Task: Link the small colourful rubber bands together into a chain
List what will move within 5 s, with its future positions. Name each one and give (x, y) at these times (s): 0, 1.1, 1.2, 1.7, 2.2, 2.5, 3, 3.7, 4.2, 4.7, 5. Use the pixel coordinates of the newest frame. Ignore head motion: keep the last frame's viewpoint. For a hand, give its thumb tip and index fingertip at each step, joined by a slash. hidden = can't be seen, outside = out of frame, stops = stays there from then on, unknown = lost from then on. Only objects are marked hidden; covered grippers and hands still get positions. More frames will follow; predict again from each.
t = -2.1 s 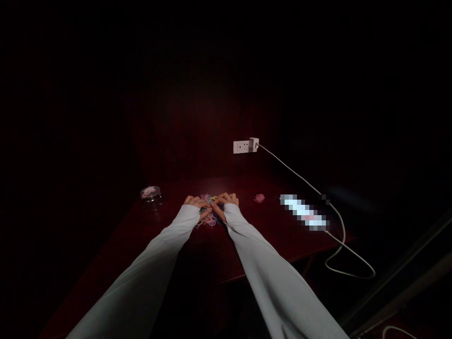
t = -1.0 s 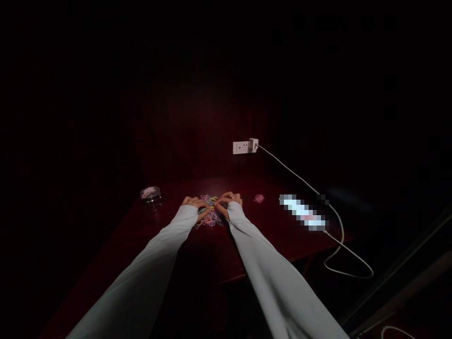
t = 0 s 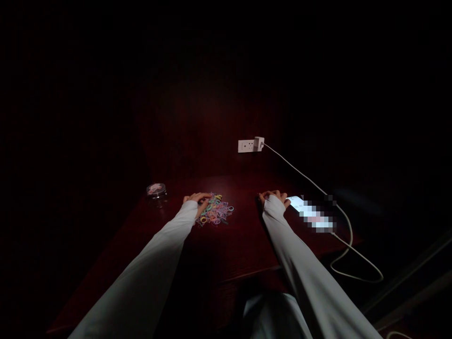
small pink rubber band: hidden hidden hidden hidden (222, 200) (225, 194) (225, 195) (259, 198) (265, 193) hidden hidden
left hand: (206, 200)/(210, 197) (215, 209)/(217, 208) (215, 209)/(217, 208) (217, 206)/(217, 206) (217, 205)/(217, 204) (217, 201)/(217, 202) (216, 199)/(217, 202) (212, 201)/(214, 204) (196, 196)/(202, 194) (197, 197)/(202, 200) (219, 217)/(223, 208)
right hand: (260, 192)/(261, 197) (249, 191)/(247, 197) (246, 191)/(244, 198) (222, 199)/(223, 205) (222, 199)/(223, 206) (225, 191)/(223, 203) (224, 192)/(222, 202) (264, 189)/(264, 193) (271, 185)/(265, 194) (254, 188)/(250, 199) (230, 191)/(225, 207)

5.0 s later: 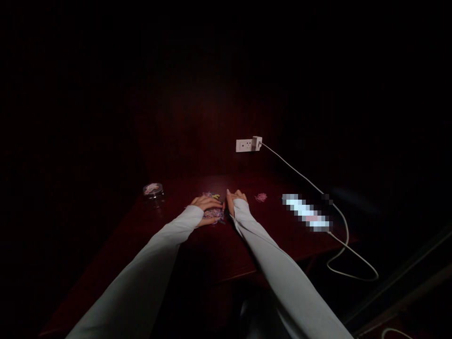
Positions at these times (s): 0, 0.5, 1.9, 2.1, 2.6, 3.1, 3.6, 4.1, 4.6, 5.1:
left hand: (215, 217)/(220, 208) (204, 204)/(204, 203) (201, 198)/(202, 196) (199, 194)/(200, 194) (208, 203)/(210, 197) (211, 202)/(210, 200) (212, 206)/(211, 206) (211, 205)/(213, 204) (210, 200)/(208, 206) (207, 199)/(207, 204)
right hand: (227, 191)/(222, 207) (226, 190)/(222, 208) (218, 210)/(215, 205) (219, 207)/(216, 204) (216, 202)/(216, 201) (212, 205)/(212, 202) (213, 208)/(211, 200) (212, 210)/(211, 203) (214, 204)/(213, 205) (213, 204)/(213, 205)

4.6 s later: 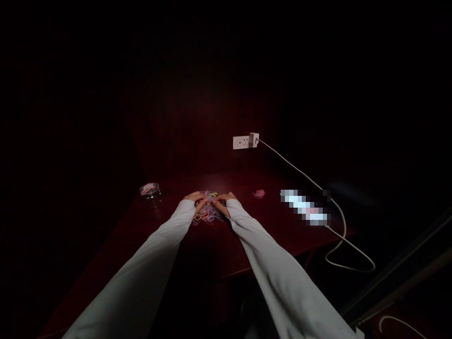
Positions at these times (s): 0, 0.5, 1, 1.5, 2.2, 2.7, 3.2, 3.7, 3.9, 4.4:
small pink rubber band: (210, 200) (213, 199) (215, 198) (247, 182) hidden hidden hidden hidden hidden hidden
right hand: (212, 202)/(211, 203) (212, 201)/(211, 203) (213, 196)/(213, 201) (248, 184)/(248, 188) (218, 197)/(219, 201) (212, 200)/(214, 201) (212, 201)/(215, 202) (212, 202)/(214, 201) (213, 200)/(214, 202) (212, 198)/(213, 200)

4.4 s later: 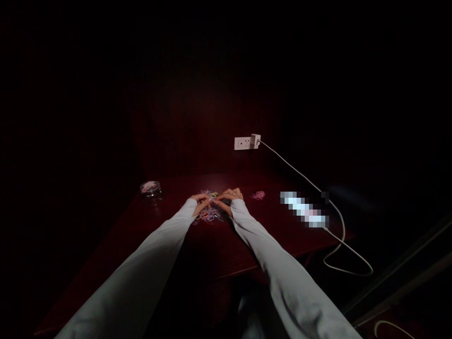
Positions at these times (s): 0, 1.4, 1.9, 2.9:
left hand: (215, 198)/(210, 205) (213, 197)/(210, 202) (212, 201)/(210, 203) (197, 184)/(199, 192)
right hand: (212, 198)/(213, 200) (215, 199)/(214, 198) (218, 197)/(220, 203) (221, 194)/(221, 204)

